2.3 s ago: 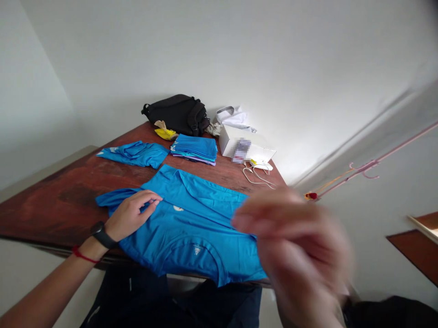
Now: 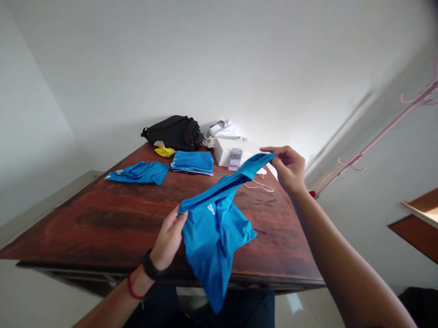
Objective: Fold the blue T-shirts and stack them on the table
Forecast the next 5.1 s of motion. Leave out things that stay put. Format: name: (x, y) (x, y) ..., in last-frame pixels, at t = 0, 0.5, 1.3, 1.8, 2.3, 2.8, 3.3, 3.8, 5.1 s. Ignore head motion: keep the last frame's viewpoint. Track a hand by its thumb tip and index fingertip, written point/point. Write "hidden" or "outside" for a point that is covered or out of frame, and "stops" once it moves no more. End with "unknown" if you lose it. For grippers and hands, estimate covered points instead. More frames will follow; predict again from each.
blue T-shirt with chest logos: (216, 226) (214, 234) (213, 241) (211, 240) (210, 241) (210, 241) (209, 247) (206, 228) (212, 245)

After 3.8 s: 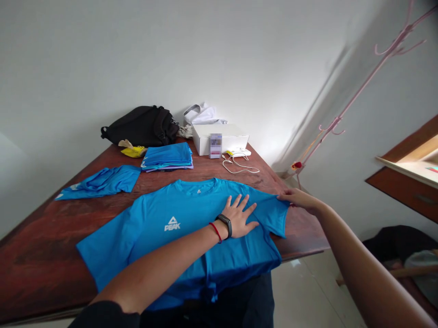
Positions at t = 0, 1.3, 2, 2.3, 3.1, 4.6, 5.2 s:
blue T-shirt with chest logos: (193, 228) (200, 244) (200, 245) (185, 229) (185, 229) (199, 240) (198, 231)
left hand: (260, 225)/(257, 205) (255, 202)/(248, 188) (264, 209)/(252, 185) (280, 231)/(273, 202) (268, 232)/(253, 200) (163, 193)/(154, 195) (160, 178)/(154, 182)
right hand: (276, 197)/(283, 201) (275, 207)/(277, 193) (284, 206)/(278, 203) (284, 207)/(279, 202) (282, 201)/(280, 199) (236, 187)/(244, 189) (233, 174)/(236, 175)

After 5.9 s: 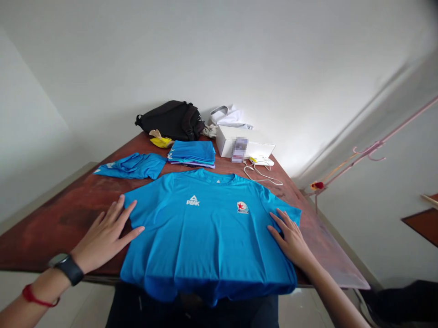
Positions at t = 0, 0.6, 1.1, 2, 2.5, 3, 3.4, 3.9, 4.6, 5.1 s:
left hand: (135, 229)/(137, 204) (137, 232)/(132, 215) (149, 199)/(144, 185) (190, 182)/(191, 173) (180, 181)/(181, 176) (173, 179)/(172, 180) (175, 174)/(177, 168) (204, 201)/(207, 188) (168, 211)/(173, 190) (161, 225)/(167, 194)
right hand: (270, 229)/(269, 215) (282, 225)/(280, 217) (281, 226)/(279, 218) (259, 214)/(255, 209) (193, 194)/(196, 185) (177, 219)/(175, 204) (176, 226)/(171, 210) (186, 206)/(184, 191) stops

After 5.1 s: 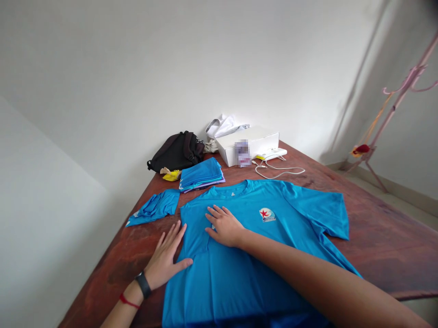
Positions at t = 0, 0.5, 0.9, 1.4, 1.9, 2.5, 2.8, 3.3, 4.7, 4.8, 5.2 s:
left hand: (191, 259)/(186, 225) (201, 222)/(201, 203) (207, 220)/(209, 207) (204, 219)/(201, 206) (199, 213)/(201, 205) (204, 219)/(206, 212) (204, 219)/(206, 212) (200, 216)/(203, 211) (188, 213)/(188, 206) stops
right hand: (206, 230)/(205, 215) (205, 230)/(204, 215) (206, 230)/(204, 214) (205, 229)/(207, 211) (203, 238)/(201, 221) (205, 236)/(202, 221) (205, 236)/(202, 221) (207, 232)/(205, 222) (208, 222)/(209, 222) (211, 219)/(211, 219) (211, 222)/(211, 223)

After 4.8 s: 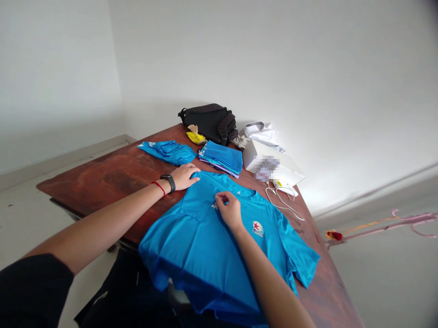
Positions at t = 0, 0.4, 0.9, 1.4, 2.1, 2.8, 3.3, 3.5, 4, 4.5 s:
blue T-shirt with chest logos: (223, 246) (223, 245) (222, 242) (222, 242) (228, 246) (237, 251) (231, 246) stops
left hand: (199, 178)/(201, 173) (199, 177)/(202, 173) (199, 177)/(201, 173) (200, 177)/(201, 173) (196, 215)/(197, 213) (230, 209)/(223, 204) (200, 177)/(208, 181) (203, 175)/(207, 179) (208, 162)/(203, 166) unknown
right hand: (217, 196)/(215, 197) (214, 199)/(212, 199) (205, 205)/(206, 204) (211, 202)/(211, 203) (226, 201)/(222, 202) (228, 205)/(224, 198) (224, 205)/(221, 198) (224, 205)/(221, 198) (227, 199)/(224, 193) (230, 204)/(226, 198)

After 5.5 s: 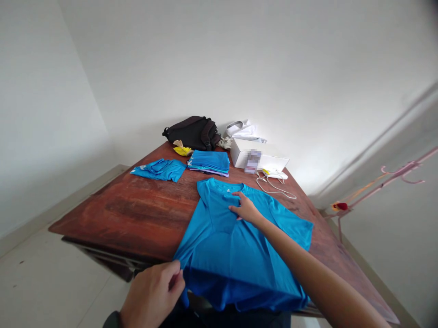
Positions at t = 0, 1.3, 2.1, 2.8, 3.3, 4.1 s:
blue T-shirt with chest logos: (236, 239) (244, 241) (244, 236) (245, 235) (245, 234) (246, 238)
left hand: (179, 270)/(175, 285) (209, 320)/(210, 307) (209, 189)/(209, 185) (219, 179)/(214, 178) (213, 182)/(210, 180) (215, 182)/(215, 180)
right hand: (229, 206)/(231, 194) (236, 210)/(236, 204) (217, 283)/(220, 270) (232, 195)/(236, 189) (241, 194)/(246, 195) (240, 197)/(244, 189)

